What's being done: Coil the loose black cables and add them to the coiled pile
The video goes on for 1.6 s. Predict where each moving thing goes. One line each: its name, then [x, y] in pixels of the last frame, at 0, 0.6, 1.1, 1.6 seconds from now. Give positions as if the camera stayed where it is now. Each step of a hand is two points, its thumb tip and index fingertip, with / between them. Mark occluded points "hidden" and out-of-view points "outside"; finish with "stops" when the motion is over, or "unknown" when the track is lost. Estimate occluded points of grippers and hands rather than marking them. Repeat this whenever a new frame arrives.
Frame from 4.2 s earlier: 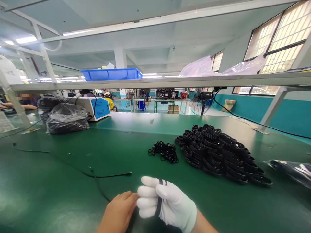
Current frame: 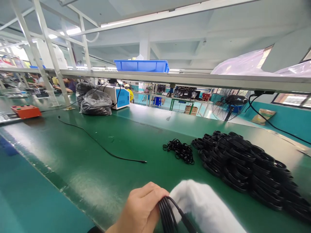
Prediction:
black cable: [168, 216] [163, 198] [162, 200] [159, 200]
left hand: [161, 199]/[173, 203] [157, 191]/[167, 197] [160, 193]/[159, 189] [149, 195]/[159, 196]
right hand: [179, 203]/[166, 193] [154, 227]/[145, 189] [152, 210]/[148, 209] [150, 224]/[146, 221]

